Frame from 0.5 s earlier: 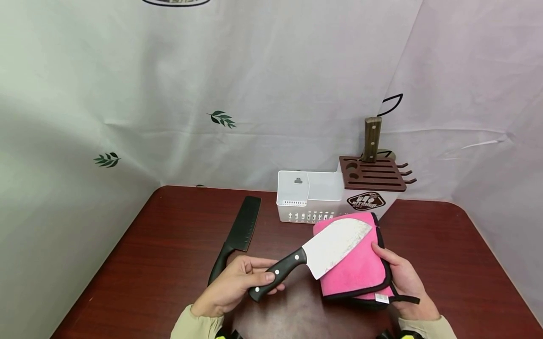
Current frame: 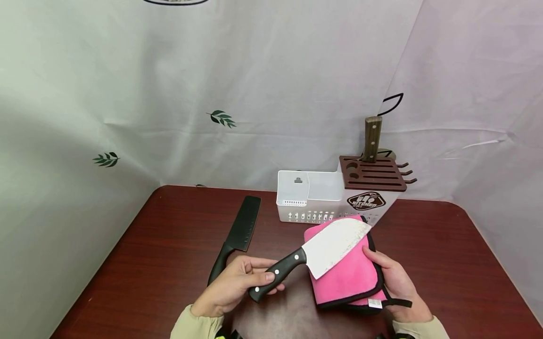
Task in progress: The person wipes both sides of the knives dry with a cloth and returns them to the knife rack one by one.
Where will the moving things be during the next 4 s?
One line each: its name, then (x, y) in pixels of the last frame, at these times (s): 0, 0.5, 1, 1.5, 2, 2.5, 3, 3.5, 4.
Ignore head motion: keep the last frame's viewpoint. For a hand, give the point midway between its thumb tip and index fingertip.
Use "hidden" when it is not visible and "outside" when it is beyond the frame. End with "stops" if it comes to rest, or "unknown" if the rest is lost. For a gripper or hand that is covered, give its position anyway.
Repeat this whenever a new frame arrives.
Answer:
pink cloth with black trim: (345, 266) (336, 273) (325, 281) (320, 285) (317, 286) (320, 285) (329, 277) (341, 269) (351, 264)
right hand: (357, 250) (348, 254) (335, 263) (329, 268) (327, 269) (330, 266) (340, 257) (351, 251) (361, 247)

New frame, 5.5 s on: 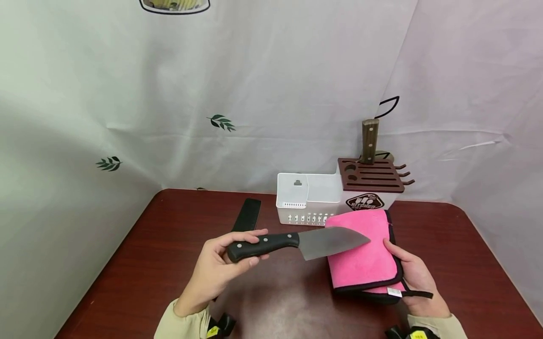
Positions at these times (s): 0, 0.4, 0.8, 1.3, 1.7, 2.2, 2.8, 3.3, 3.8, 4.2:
silver cleaver with black riveted handle: (305, 242) (306, 237) (306, 226) (305, 196) (308, 164) (328, 146) (345, 136) (352, 134) (352, 135) (362, 134)
left hand: (252, 255) (252, 244) (252, 227) (243, 202) (253, 167) (284, 132) (322, 113) (332, 108) (336, 110) (353, 99)

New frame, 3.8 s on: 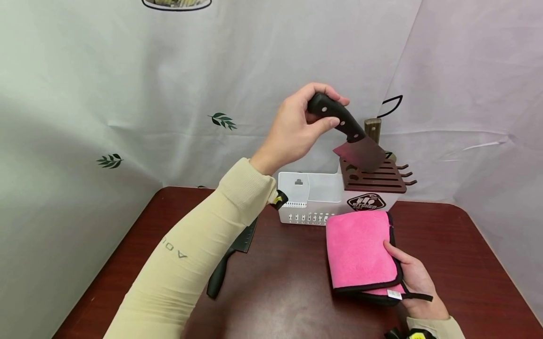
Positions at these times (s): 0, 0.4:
left hand: (338, 109) (356, 98)

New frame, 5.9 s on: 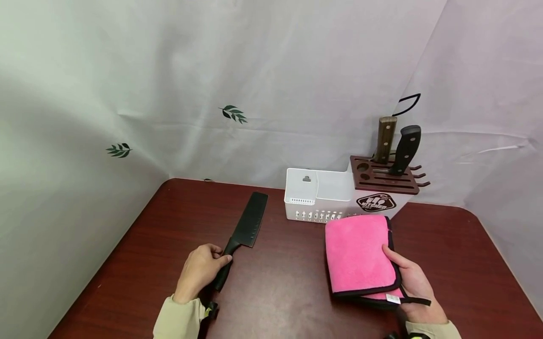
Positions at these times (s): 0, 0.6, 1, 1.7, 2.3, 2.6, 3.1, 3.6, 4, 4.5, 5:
all-black kitchen knife: (243, 232) (243, 232) (243, 231) (243, 227) (243, 224) (246, 219) (252, 213) (265, 219) (280, 231) (298, 237) (303, 241)
left hand: (219, 257) (221, 259) (222, 256) (221, 247) (220, 243) (220, 240) (225, 242) (235, 253) (248, 260) (261, 268) (264, 270)

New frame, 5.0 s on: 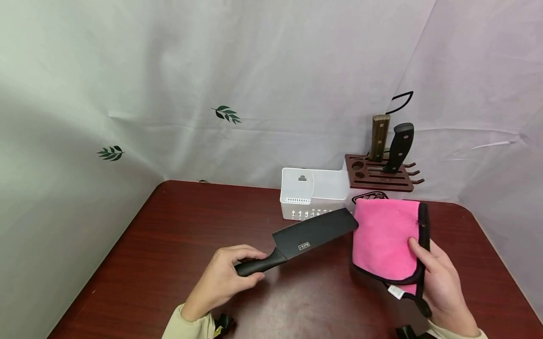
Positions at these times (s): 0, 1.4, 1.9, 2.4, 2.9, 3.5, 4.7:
pink cloth with black trim: hidden (357, 240) (341, 247) (327, 251) (316, 256) (315, 254) (344, 239)
all-black kitchen knife: (299, 241) (304, 250) (304, 250) (308, 250) (310, 249) (310, 246) (305, 247)
left hand: (261, 271) (272, 277) (276, 276) (278, 276) (278, 276) (277, 275) (275, 273)

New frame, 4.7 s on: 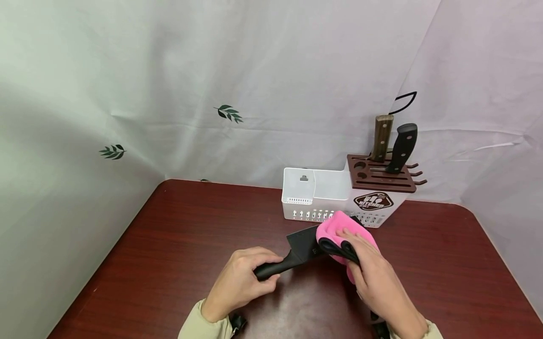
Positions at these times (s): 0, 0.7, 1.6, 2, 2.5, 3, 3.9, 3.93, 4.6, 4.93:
pink cloth with black trim: (346, 239) (361, 237) (358, 235) (352, 237) (341, 242) (333, 246) (324, 250) (324, 250) (326, 249) (334, 244)
right hand: (342, 249) (361, 242) (354, 242) (345, 247) (331, 255) (325, 261) (315, 267) (314, 267) (319, 266) (329, 257)

